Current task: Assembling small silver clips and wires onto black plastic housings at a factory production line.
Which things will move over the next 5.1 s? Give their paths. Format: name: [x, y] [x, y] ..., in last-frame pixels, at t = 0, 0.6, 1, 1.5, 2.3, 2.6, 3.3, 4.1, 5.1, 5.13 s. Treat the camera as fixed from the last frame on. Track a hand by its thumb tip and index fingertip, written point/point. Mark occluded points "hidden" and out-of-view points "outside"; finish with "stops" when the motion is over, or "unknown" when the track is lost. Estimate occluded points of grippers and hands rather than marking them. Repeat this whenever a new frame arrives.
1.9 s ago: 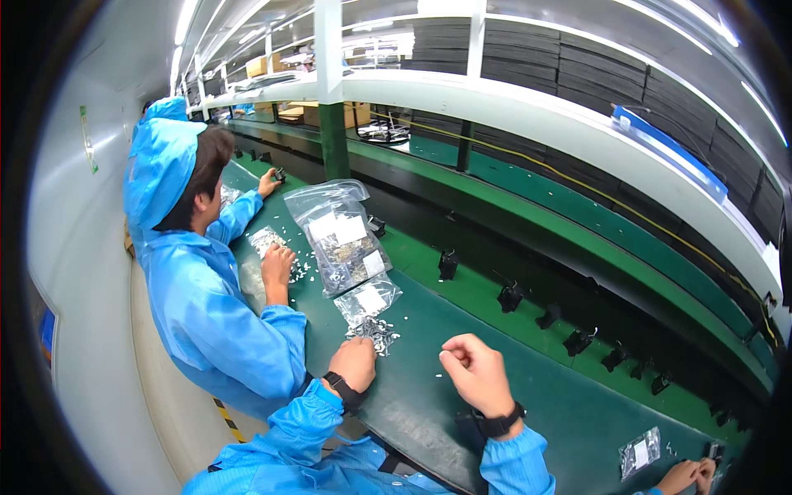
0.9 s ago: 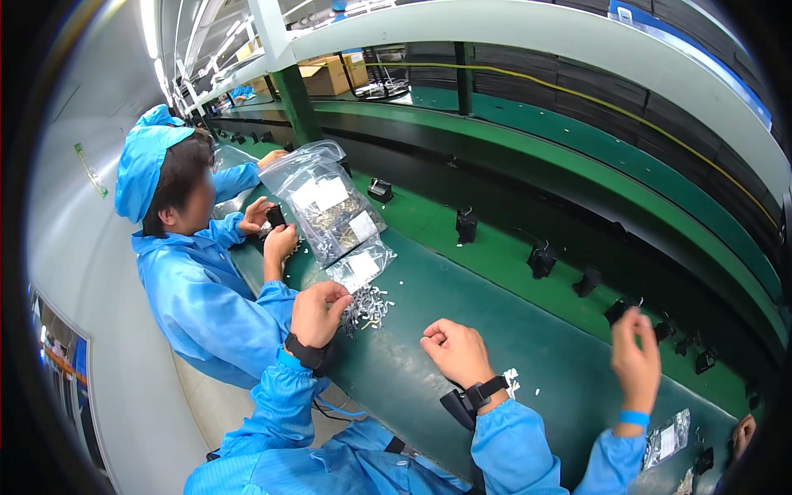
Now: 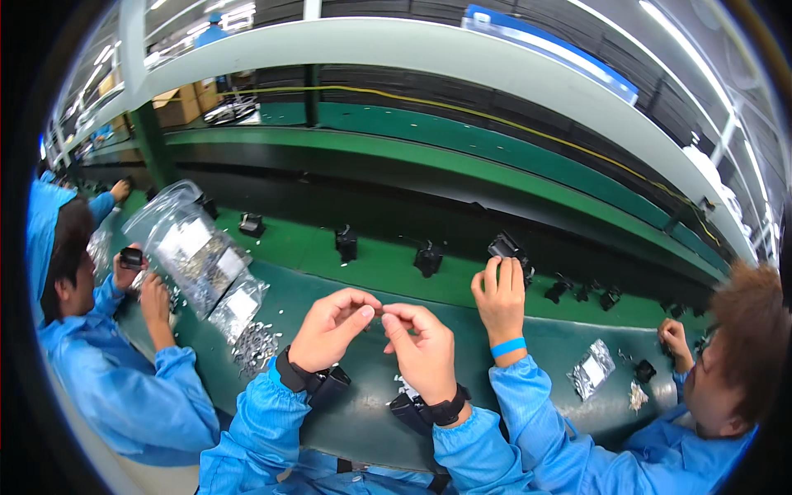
small flat ribbon wire: [379, 311] [380, 324] [381, 332] [379, 338] [376, 348] [372, 341] [403, 361] [368, 315] [451, 355] [449, 356]
left hand: [368, 314]/[372, 308] [376, 335]/[379, 336] [372, 337]/[373, 339] [368, 344]/[368, 343] [365, 340]/[366, 341] [362, 323]/[368, 330] [399, 355]/[404, 364] [445, 343]/[445, 331] [442, 348]/[453, 340] [441, 349]/[451, 341]
right hand: [387, 318]/[385, 308] [391, 341]/[391, 335] [392, 339]/[392, 329] [387, 341]/[389, 333] [400, 348]/[399, 347] [401, 368]/[395, 362] [403, 361]/[403, 352] [406, 318]/[400, 312] [445, 354]/[456, 337] [444, 354]/[455, 336]

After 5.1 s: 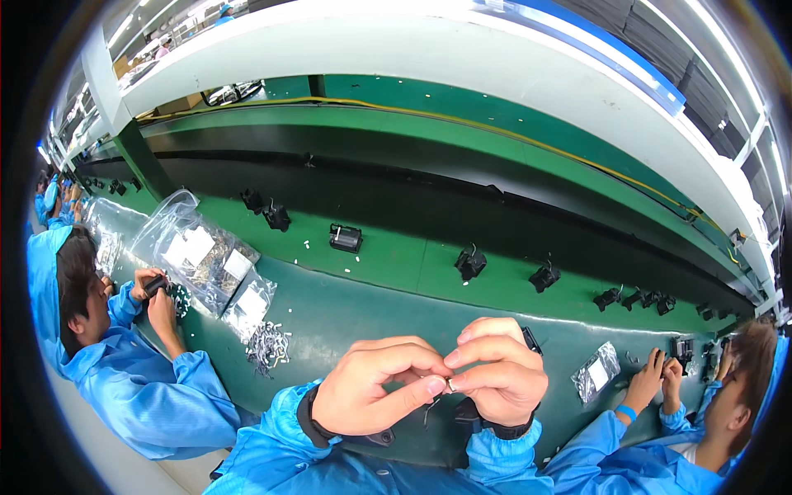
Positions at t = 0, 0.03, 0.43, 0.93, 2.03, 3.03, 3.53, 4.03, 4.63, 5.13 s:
black plastic housing: [345, 238] [345, 238] [345, 238] [345, 238] [345, 238] [411, 244] [390, 268] [394, 308] [404, 309] [392, 297]
small flat ribbon wire: [443, 390] [441, 391] [436, 356] [438, 352] [432, 347] [478, 302] [456, 307] [446, 358] [433, 357] [418, 342]
left hand: [435, 383]/[447, 374] [434, 384]/[445, 374] [428, 361]/[426, 350] [429, 358]/[428, 353] [421, 324]/[426, 336] [419, 275]/[421, 252] [401, 308]/[390, 243] [374, 334]/[415, 276] [407, 362]/[435, 298] [397, 315]/[418, 273]
right hand: [438, 387]/[449, 376] [437, 387]/[448, 375] [431, 369]/[447, 353] [439, 356]/[446, 345] [435, 347]/[435, 324] [494, 301]/[493, 298] [478, 313]/[483, 307] [458, 358]/[471, 347] [435, 361]/[443, 354] [425, 349]/[434, 345]

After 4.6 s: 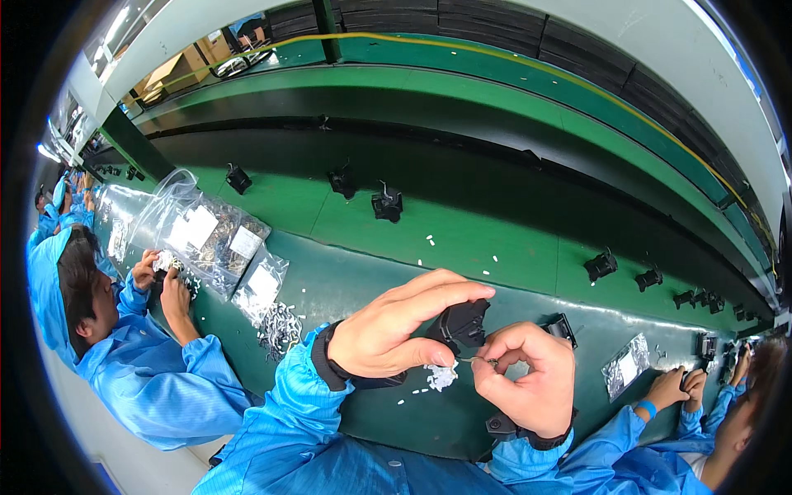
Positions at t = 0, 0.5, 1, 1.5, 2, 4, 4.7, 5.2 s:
black plastic housing: [460, 327] [436, 303] [441, 297] [439, 309] [426, 310] [439, 339] [438, 316] [439, 318]
small flat ribbon wire: [476, 360] [459, 340] [460, 342] hidden hidden [467, 369] [452, 352] [463, 346]
left hand: [451, 380]/[483, 289] [442, 320]/[463, 256] [444, 312]/[462, 253] [479, 309]/[487, 258] [473, 297]/[486, 256] [472, 293]/[485, 309] [443, 270]/[471, 287] [427, 253]/[461, 293]
right hand: [479, 364]/[489, 357] [467, 349]/[479, 346] [466, 352]/[475, 343] [485, 341]/[488, 326] [479, 338]/[475, 323] [473, 381]/[472, 364] [458, 363]/[461, 348] [465, 343]/[474, 336]

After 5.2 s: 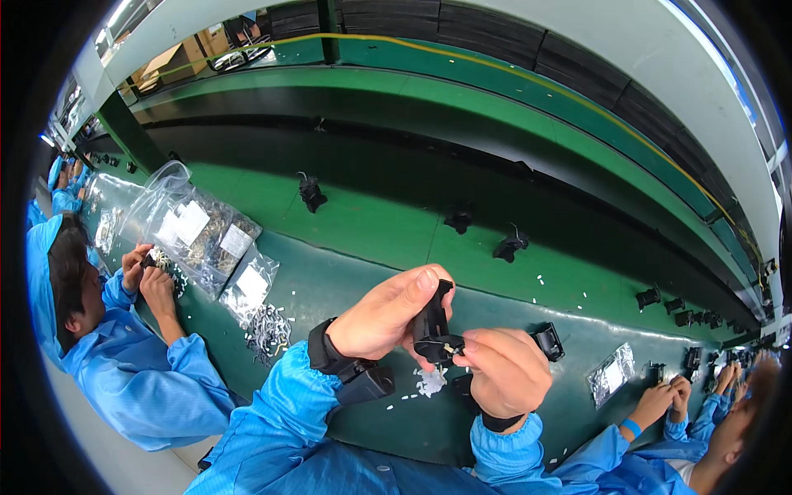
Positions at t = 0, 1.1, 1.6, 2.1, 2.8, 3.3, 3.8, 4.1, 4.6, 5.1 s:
black plastic housing: [434, 324] [435, 284] [446, 305] [449, 318] [430, 325] [431, 325] [415, 311] [422, 312] [453, 311] [458, 307]
small flat ribbon wire: [453, 351] [449, 290] [481, 341] [479, 352] [442, 370] [456, 369] [439, 349] [455, 341] [482, 329] [505, 332]
left hand: [421, 261]/[451, 301] [419, 274]/[433, 278] [444, 368]/[421, 290] [437, 362]/[425, 301] [417, 363]/[404, 310] [416, 361]/[405, 311] [411, 352]/[393, 301] [419, 357]/[405, 300] [442, 360]/[440, 288] [447, 363]/[438, 289]
right hand: [454, 349]/[464, 343] [505, 329]/[506, 320] [472, 355]/[461, 348] [487, 355]/[475, 348] [446, 381]/[441, 366] [465, 376]/[451, 363] [450, 352]/[436, 350] [454, 351]/[446, 351] [484, 339]/[486, 328] [491, 337]/[492, 321]

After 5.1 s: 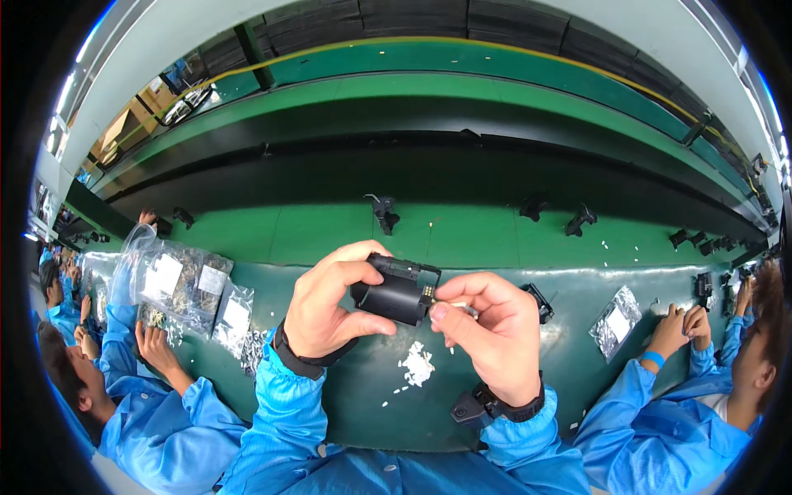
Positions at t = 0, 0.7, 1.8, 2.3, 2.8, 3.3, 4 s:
black plastic housing: [396, 290] [394, 291] [401, 304] [402, 318] [397, 302] [390, 303] [402, 298]
small flat ribbon wire: [450, 306] [426, 315] [423, 294] [426, 312] hidden hidden hidden
left hand: [398, 348]/[373, 277] [394, 337]/[372, 278] [390, 348]/[389, 287] [369, 338]/[399, 303] [398, 313]/[412, 290] [398, 318]/[398, 310] [396, 313]/[402, 285]
right hand: [435, 313]/[433, 297] [432, 313]/[428, 307] [445, 315]/[439, 294] [435, 321]/[438, 291] [420, 327]/[430, 294] [408, 334]/[413, 304] [423, 295]/[425, 273]

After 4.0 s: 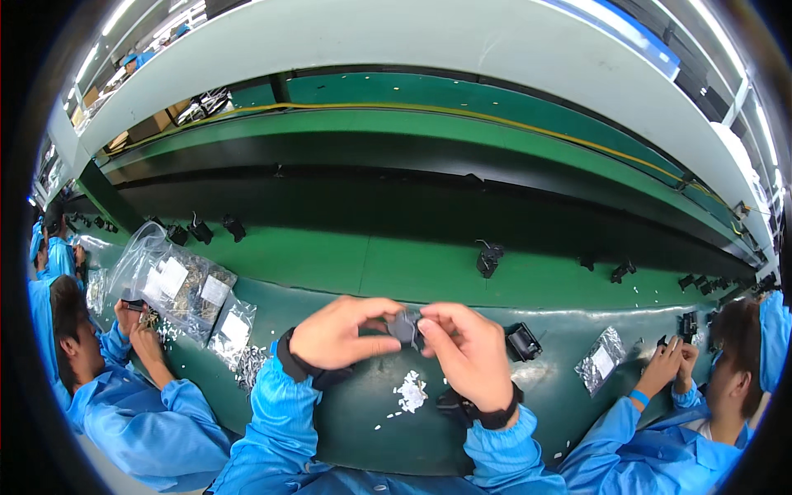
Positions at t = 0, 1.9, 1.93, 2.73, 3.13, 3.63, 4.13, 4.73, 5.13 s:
black plastic housing: [405, 328] [457, 283] [457, 283] [546, 260] [513, 250] [506, 253] [494, 258] stops
left hand: [397, 342]/[404, 317] [384, 350]/[385, 335] [381, 349]/[381, 334] [408, 349]/[411, 337] [408, 347]/[411, 335] [409, 353]/[411, 344] [404, 470]/[428, 462] [391, 482]/[429, 470] [397, 472]/[431, 458]
right hand: [424, 327]/[427, 307] [284, 357]/[286, 344] [285, 357]/[288, 344] [511, 268]/[516, 251] [497, 263]/[501, 251] [482, 273]/[482, 261] [302, 345]/[294, 325] [269, 371]/[271, 365] [259, 363]/[265, 362]

